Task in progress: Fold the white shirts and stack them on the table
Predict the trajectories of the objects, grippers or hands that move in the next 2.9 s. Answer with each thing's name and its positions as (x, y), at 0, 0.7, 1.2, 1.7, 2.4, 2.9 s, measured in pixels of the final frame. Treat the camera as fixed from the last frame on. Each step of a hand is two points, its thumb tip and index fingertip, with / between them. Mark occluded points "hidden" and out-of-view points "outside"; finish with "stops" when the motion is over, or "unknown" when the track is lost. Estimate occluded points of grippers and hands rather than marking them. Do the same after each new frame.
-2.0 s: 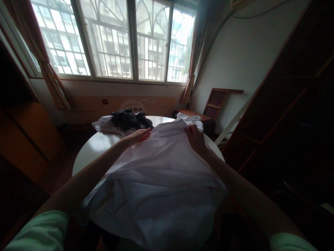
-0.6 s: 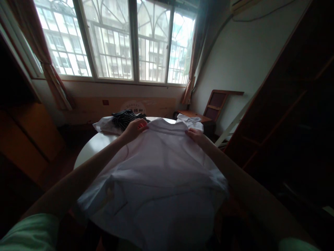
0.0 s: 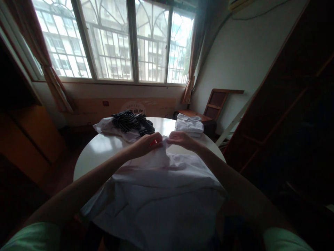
left hand: (161, 145)/(159, 144) (145, 155)/(140, 153) (138, 141)/(133, 143) (163, 144)/(158, 145) (156, 136)/(155, 138) (143, 153)/(136, 154)
right hand: (168, 141)/(170, 142) (176, 131)/(181, 134) (172, 131)/(170, 127) (171, 133)/(166, 130) (182, 150)/(184, 154) (189, 139)/(190, 142)

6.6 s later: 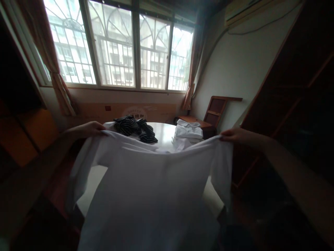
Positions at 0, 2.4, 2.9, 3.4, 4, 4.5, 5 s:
white collared shirt: (154, 195) (157, 193) (157, 198) (159, 195) (156, 200) (160, 202) (160, 199)
left hand: (108, 135)/(107, 135) (118, 146)/(117, 144) unknown
right hand: (216, 132)/(220, 134) (209, 155)/(209, 158) (213, 152)/(212, 154) (216, 151)/(214, 149) (211, 158)/(208, 157) (215, 148)/(216, 149) (187, 160)/(187, 161)

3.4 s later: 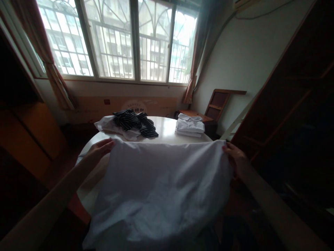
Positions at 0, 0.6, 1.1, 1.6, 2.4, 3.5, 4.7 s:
white collared shirt: (159, 190) (156, 194) (160, 197) (160, 194) (159, 182) (157, 184) (157, 186)
left hand: (116, 145)/(117, 143) (109, 151)/(111, 149) (111, 146)/(112, 146) (145, 155)/(142, 156) (143, 125)/(143, 126) (135, 139)/(133, 145) (154, 147)/(152, 141)
right hand: (220, 146)/(217, 143) (213, 153)/(211, 152) (219, 142)/(219, 143) (188, 154)/(188, 155) (188, 128)/(188, 127) (201, 146)/(199, 147) (166, 149)/(165, 144)

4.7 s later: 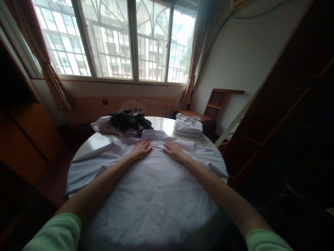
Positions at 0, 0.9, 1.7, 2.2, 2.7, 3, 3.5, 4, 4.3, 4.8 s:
white collared shirt: (154, 190) (154, 182) (159, 163) (159, 165) (163, 162) (159, 161) (157, 162) (154, 162) (151, 161) (151, 158)
left hand: (151, 149)/(150, 143) (137, 138)/(137, 139) (145, 127)/(145, 128) (158, 140)/(160, 137) (149, 140)/(147, 135) (149, 139)/(147, 135) (146, 137)/(146, 137) (138, 134)/(137, 136) (137, 131)/(137, 133) (147, 138)/(151, 135)
right hand: (163, 151)/(163, 145) (192, 142)/(193, 142) (172, 129)/(169, 130) (161, 144)/(160, 137) (181, 145)/(178, 138) (167, 142)/(162, 136) (165, 142)/(161, 137) (173, 132)/(173, 134) (174, 130)/(173, 132) (171, 132)/(171, 134)

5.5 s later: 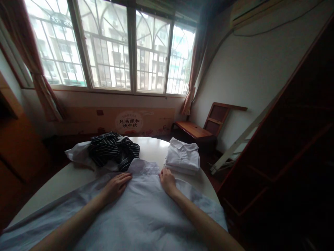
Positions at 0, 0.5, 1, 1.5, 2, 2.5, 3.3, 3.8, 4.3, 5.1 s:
white collared shirt: (141, 213) (145, 211) (136, 210) (131, 229) (132, 230) (130, 233) (131, 234) (129, 235) (129, 238) (129, 239)

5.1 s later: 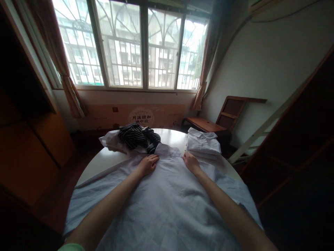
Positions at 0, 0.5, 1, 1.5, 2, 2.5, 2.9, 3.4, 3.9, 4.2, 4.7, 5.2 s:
white collared shirt: (165, 202) (165, 201) (165, 198) (163, 198) (162, 198) (157, 199) (155, 200) (153, 200) (151, 200) (151, 200) (152, 200) (153, 204)
left hand: (155, 164)/(160, 159) (155, 164)/(160, 159) (155, 164)/(160, 160) (155, 164)/(160, 159) (154, 164)/(159, 159) (157, 172)/(158, 164) (132, 193)/(138, 183) (100, 202)/(113, 187) (97, 207)/(96, 200) (105, 204)/(106, 192) (106, 204)/(109, 188) (107, 202)/(109, 186)
right hand: (183, 157)/(183, 158) (183, 157)/(183, 158) (183, 157)/(183, 158) (183, 157)/(183, 157) (183, 157)/(184, 157) (161, 167)/(161, 159) (161, 170)/(161, 163) stops

